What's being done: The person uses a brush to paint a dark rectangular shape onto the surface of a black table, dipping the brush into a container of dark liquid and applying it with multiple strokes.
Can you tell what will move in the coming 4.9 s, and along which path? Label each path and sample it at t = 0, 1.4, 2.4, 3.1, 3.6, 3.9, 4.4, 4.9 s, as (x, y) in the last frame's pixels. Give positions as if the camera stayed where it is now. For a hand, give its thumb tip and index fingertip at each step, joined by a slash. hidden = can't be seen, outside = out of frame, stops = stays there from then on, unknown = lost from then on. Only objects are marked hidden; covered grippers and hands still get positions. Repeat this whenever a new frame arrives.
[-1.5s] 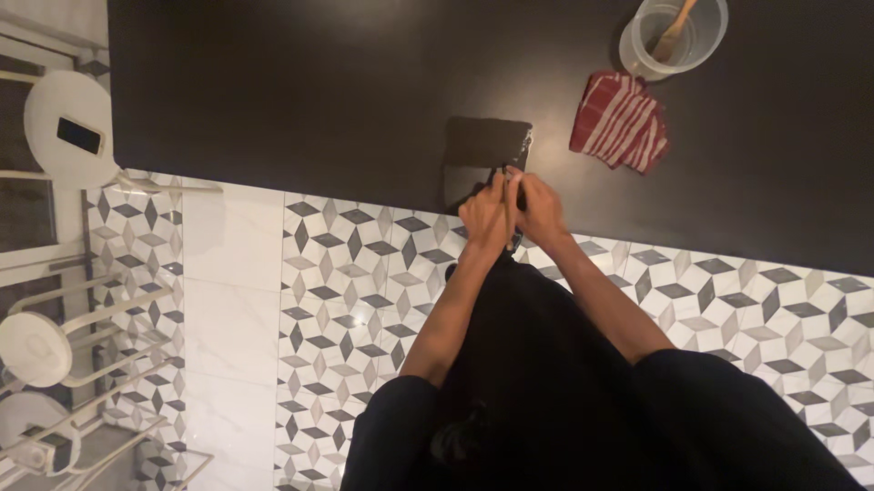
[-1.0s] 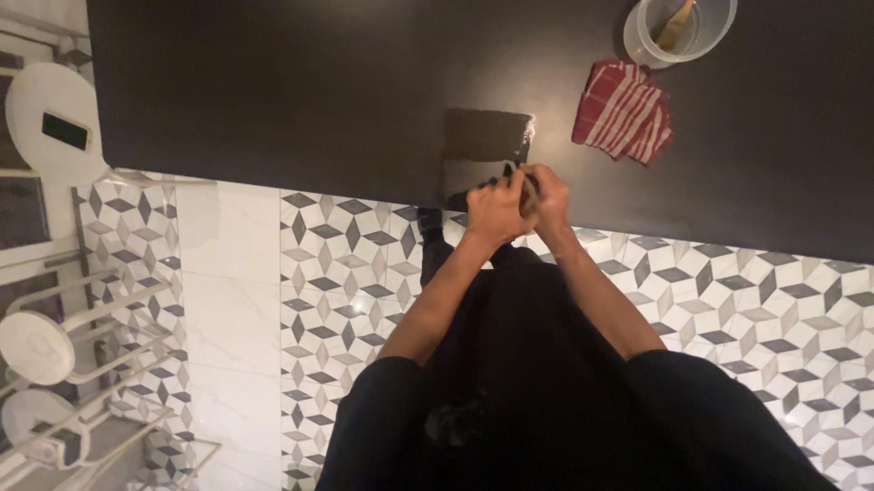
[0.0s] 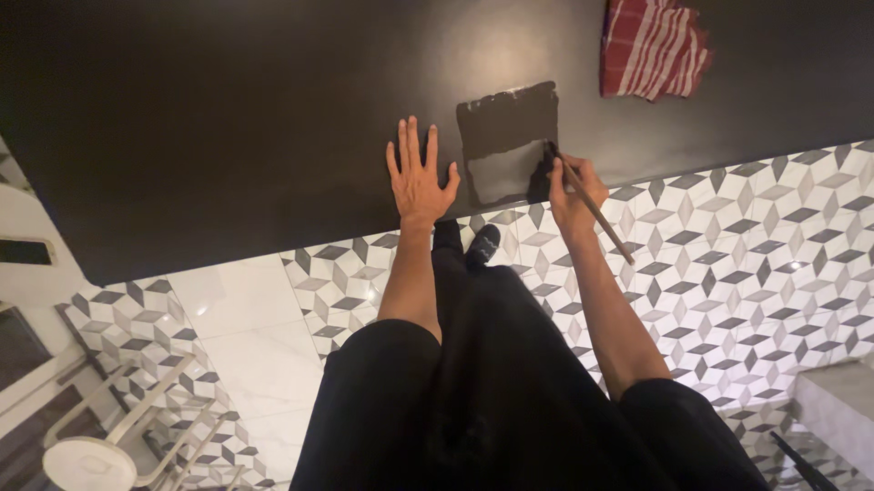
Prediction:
thin wooden-handled paintbrush: (591, 203) (526, 213) (523, 223) (496, 221) (538, 216) (550, 218) (568, 223) (535, 222)
right hand: (558, 161)/(564, 160) (514, 184)/(517, 182) (503, 186)/(506, 185) (479, 195)/(483, 191) (522, 183)/(526, 184) (537, 179)/(541, 182) (554, 176)/(557, 177) (529, 183)/(531, 186)

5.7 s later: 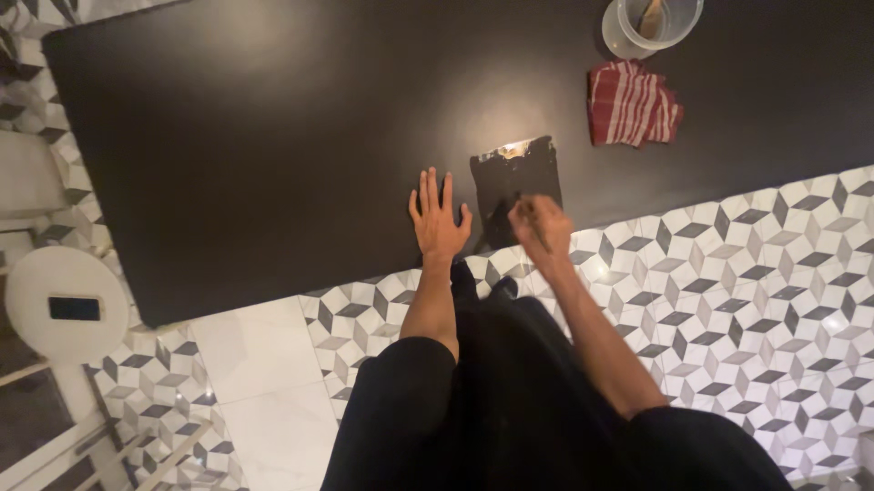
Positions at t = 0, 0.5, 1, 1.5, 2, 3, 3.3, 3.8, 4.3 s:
thin wooden-handled paintbrush: (535, 225) (523, 224) (540, 228) (554, 268) (563, 288) (552, 281) (558, 278) (526, 283) (525, 283)
left hand: (463, 207)/(447, 173) (555, 222)/(542, 199) (553, 205)/(545, 215) (564, 239)/(555, 248) (572, 249)/(564, 255) (556, 246)/(551, 247) (563, 245)/(556, 249) (529, 249)/(526, 256) (522, 251)/(521, 260)
right hand: (517, 203)/(526, 197) (541, 207)/(553, 203) (569, 207)/(576, 185) (586, 198)/(591, 161) (585, 195)/(589, 158) stops

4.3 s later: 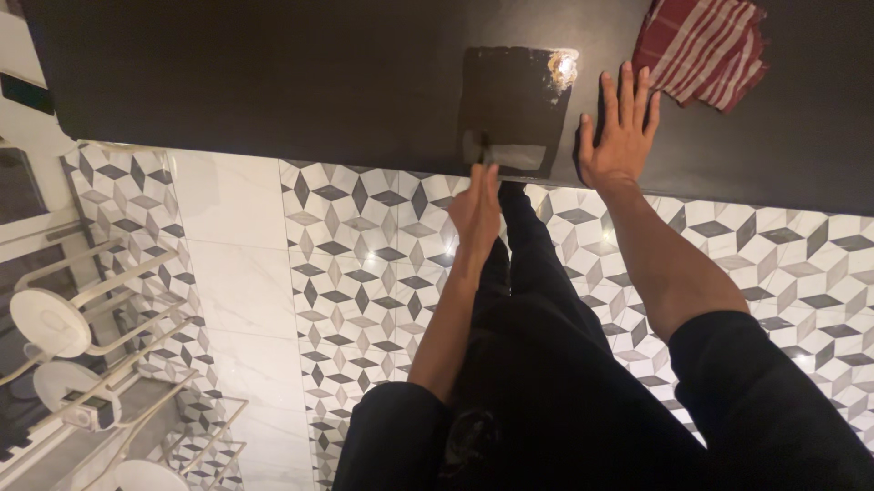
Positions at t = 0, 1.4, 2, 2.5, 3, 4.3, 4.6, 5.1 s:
thin wooden-handled paintbrush: (483, 207) (533, 209) (547, 176) (535, 200) (561, 237) (552, 209) (570, 214) (567, 213)
left hand: (492, 170)/(489, 180) (548, 166)/(538, 167) (563, 133)/(551, 140) (552, 159)/(536, 165) (574, 223)/(558, 188) (432, 114)/(410, 66) (443, 115)/(421, 63) (441, 114)/(420, 61)
right hand: (587, 118)/(607, 74) (588, 116)/(610, 71) (587, 119)/(610, 74) (566, 155)/(588, 116) (557, 191)/(565, 177) (543, 168)/(553, 161) (555, 166)/(562, 161) (555, 162)/(561, 158)

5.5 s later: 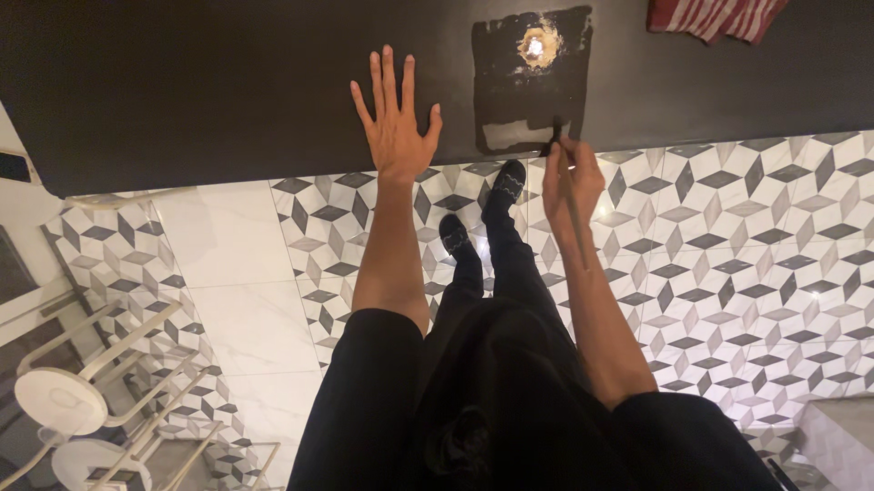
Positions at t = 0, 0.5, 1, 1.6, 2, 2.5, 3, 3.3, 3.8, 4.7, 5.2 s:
thin wooden-handled paintbrush: (571, 196) (535, 196) (503, 200) (545, 192) (576, 172) (550, 168) (602, 182) (556, 179) (548, 204) (561, 215) (566, 216)
left hand: (436, 108)/(407, 54) (436, 107)/(407, 55) (436, 107)/(407, 55) (435, 107)/(406, 55) (434, 105)/(405, 53) (436, 105)/(407, 52) (489, 133)/(449, 89) (602, 200)/(580, 169) (586, 166)/(578, 172) (578, 176)/(576, 180) (571, 179)/(572, 184)
right hand: (553, 146)/(558, 141) (521, 151)/(526, 146) (488, 155)/(493, 150) (532, 144)/(539, 140) (562, 121)/(568, 116) (540, 119)/(545, 113) (583, 145)/(591, 134) (570, 177)/(579, 156) (629, 151)/(652, 116) (641, 92)/(695, 46) (642, 84)/(694, 37)

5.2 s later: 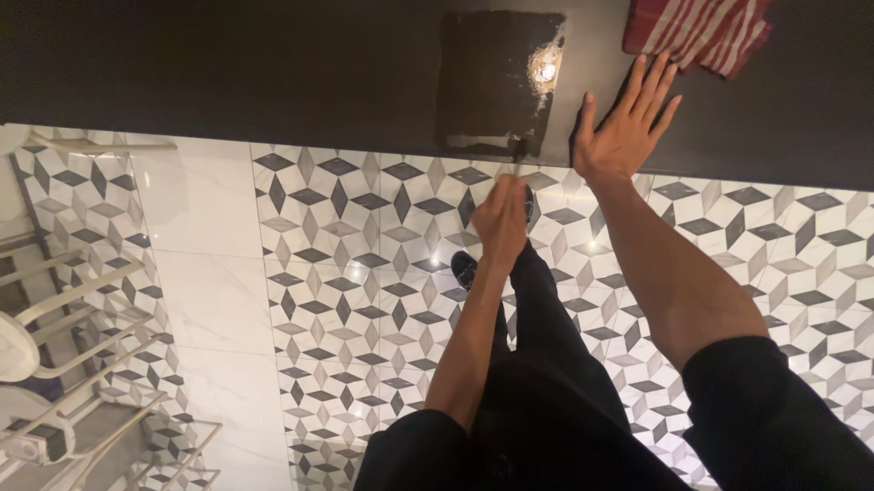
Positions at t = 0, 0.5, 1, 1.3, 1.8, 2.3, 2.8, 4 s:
thin wooden-handled paintbrush: (504, 218) (505, 208) (488, 207) (469, 208) (469, 210) (443, 209) (475, 207) (478, 206)
left hand: (513, 181)/(514, 188) (523, 173)/(521, 172) (494, 172)/(493, 180) (479, 174)/(482, 181) (476, 173)/(474, 183) (449, 171)/(450, 177) (476, 174)/(475, 186) (488, 174)/(485, 181)

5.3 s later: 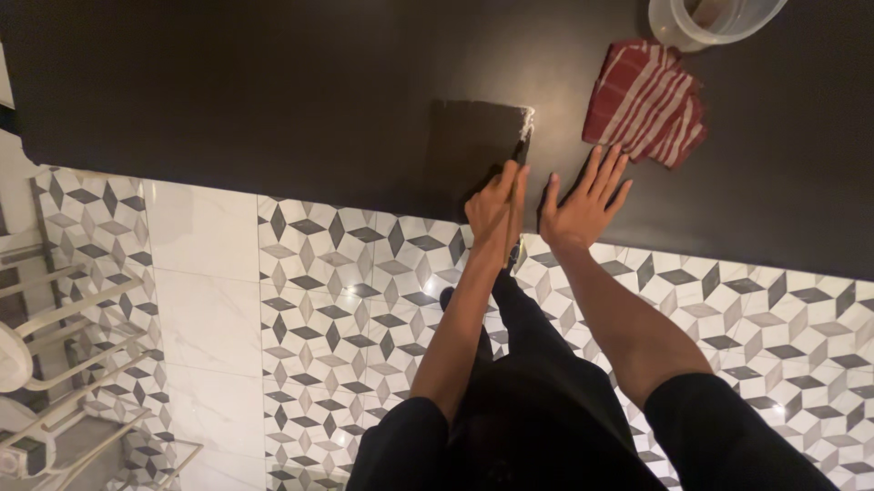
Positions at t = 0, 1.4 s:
thin wooden-handled paintbrush: (515, 199) (530, 220)
left hand: (524, 169)/(516, 176) (481, 209)/(463, 167)
right hand: (557, 176)/(603, 145) (518, 174)/(523, 162)

